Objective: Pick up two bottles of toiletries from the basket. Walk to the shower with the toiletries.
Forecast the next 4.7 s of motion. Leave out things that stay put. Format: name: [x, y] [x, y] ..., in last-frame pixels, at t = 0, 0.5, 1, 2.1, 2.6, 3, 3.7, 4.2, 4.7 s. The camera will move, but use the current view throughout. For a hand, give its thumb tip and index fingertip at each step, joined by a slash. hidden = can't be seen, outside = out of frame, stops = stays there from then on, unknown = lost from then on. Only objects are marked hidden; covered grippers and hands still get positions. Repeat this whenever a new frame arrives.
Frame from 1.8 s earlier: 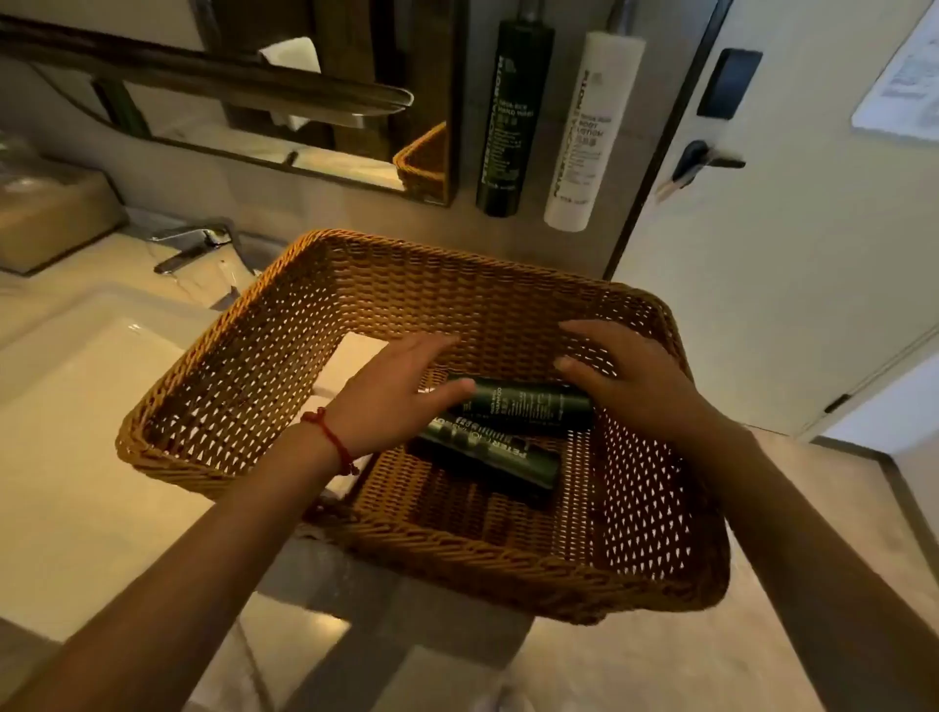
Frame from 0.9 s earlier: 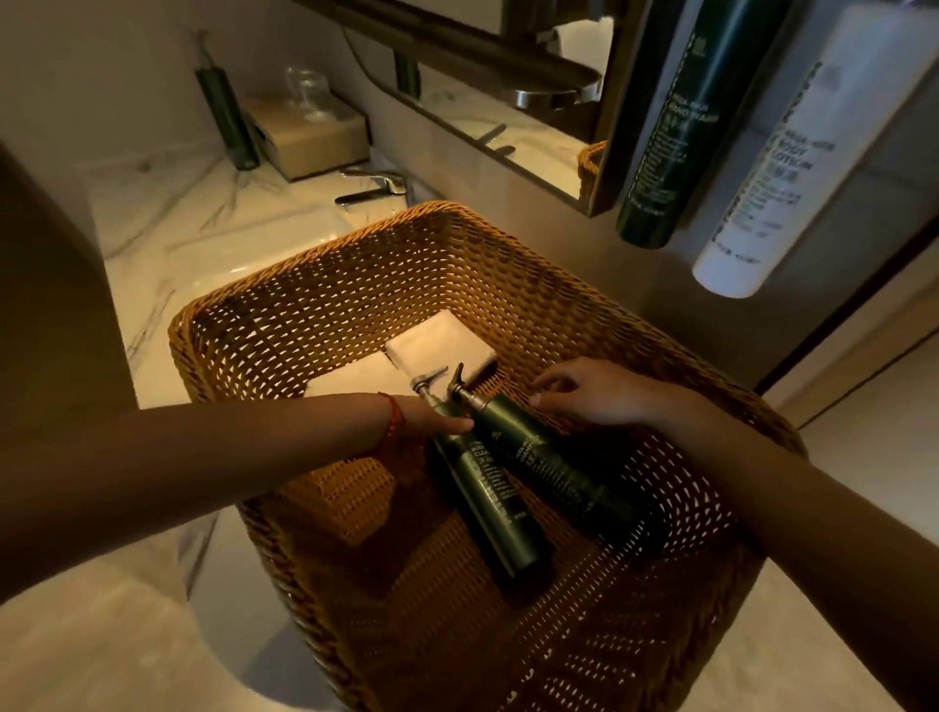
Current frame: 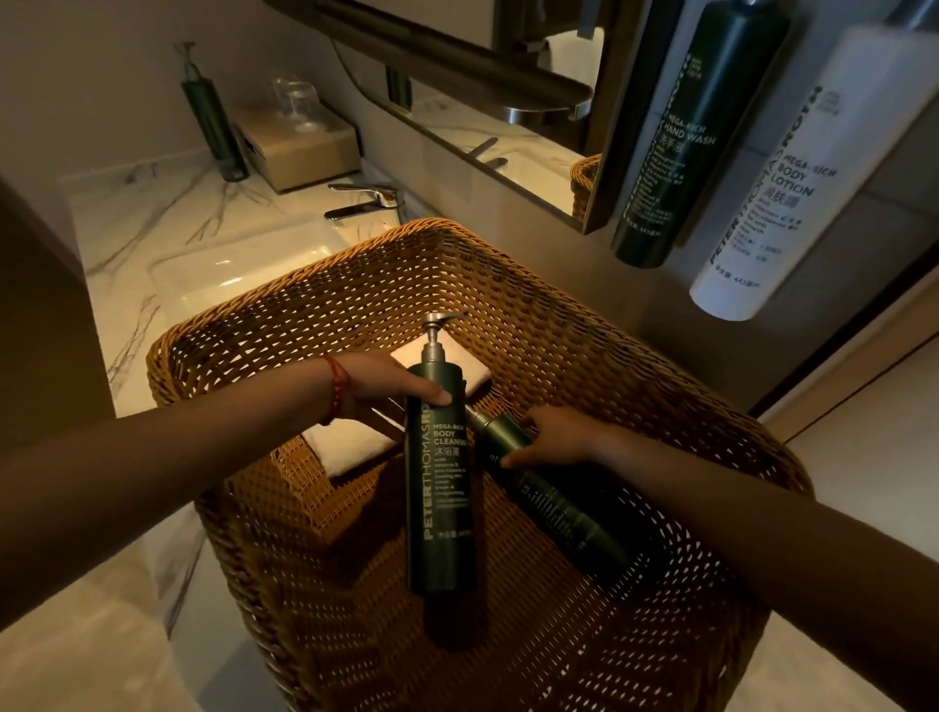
green body cleanser pump bottle: [439, 470] [417, 427] [393, 399] [263, 678] hidden hidden hidden hidden outside
green shampoo pump bottle: [555, 496] [552, 490] [527, 410] [649, 646] hidden hidden hidden outside outside
left hand: [447, 400]/[436, 399] [424, 374]/[420, 359] [399, 319]/[416, 316] [253, 401]/[300, 403] unknown
right hand: [502, 465]/[516, 433] [502, 463]/[518, 432] [503, 356]/[505, 333] [679, 519]/[627, 498] unknown

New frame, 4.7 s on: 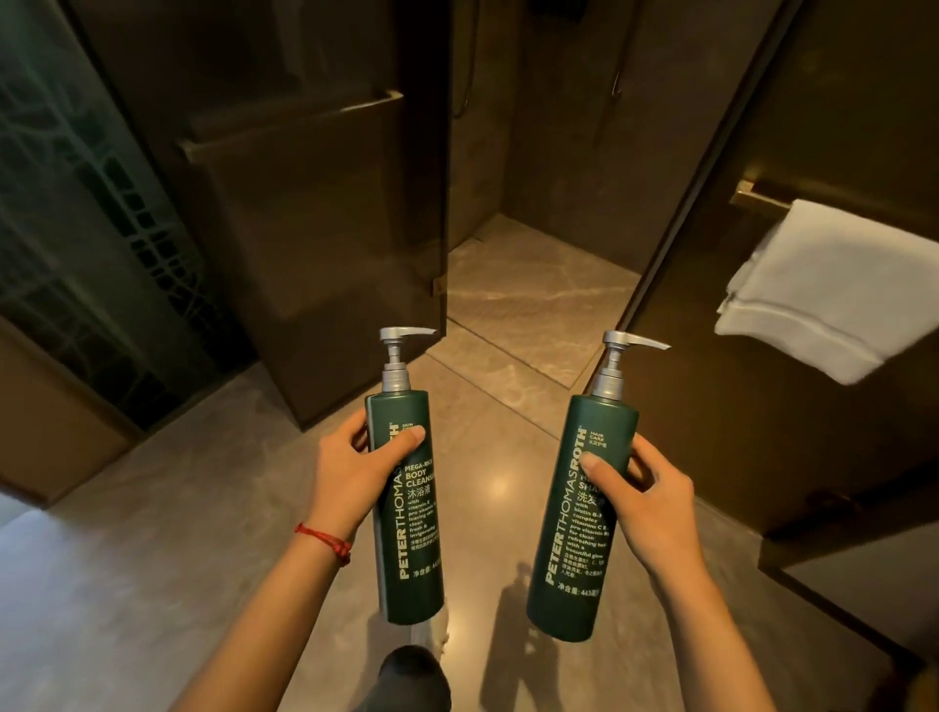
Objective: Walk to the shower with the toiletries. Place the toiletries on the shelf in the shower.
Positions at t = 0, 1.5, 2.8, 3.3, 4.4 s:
green body cleanser pump bottle: [405, 502] [536, 87] [509, 16] outside outside
green shampoo pump bottle: [582, 511] [595, 87] [527, 12] outside outside
left hand: [420, 428]/[403, 402] [546, 71]/[541, 62] [498, 1]/outside outside outside
right hand: [580, 453]/[597, 421] [596, 73]/[602, 63] [519, 0]/outside outside outside

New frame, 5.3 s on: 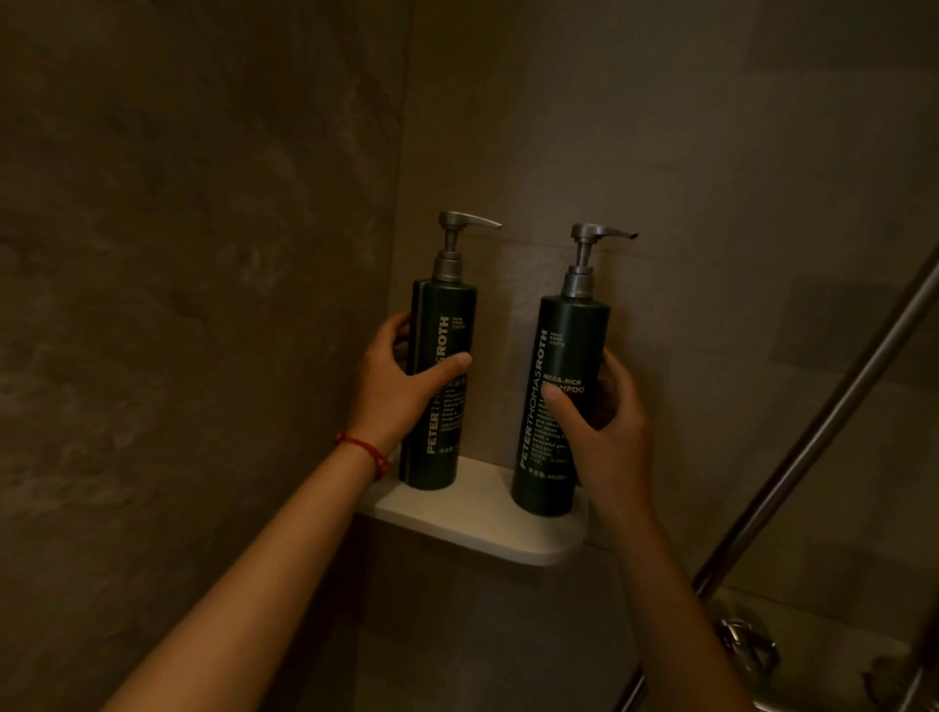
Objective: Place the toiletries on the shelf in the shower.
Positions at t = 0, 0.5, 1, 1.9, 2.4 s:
green shampoo pump bottle: [559, 399] [557, 400] [555, 400] [538, 397] [537, 400]
left hand: [464, 353]/[421, 305] [456, 396]/[426, 356] [461, 413]/[434, 371] [444, 423]/[429, 382] [442, 423]/[429, 380]
right hand: [546, 390]/[593, 338] [530, 432]/[578, 382] [530, 440]/[566, 392] [509, 444]/[553, 400] [507, 445]/[554, 399]

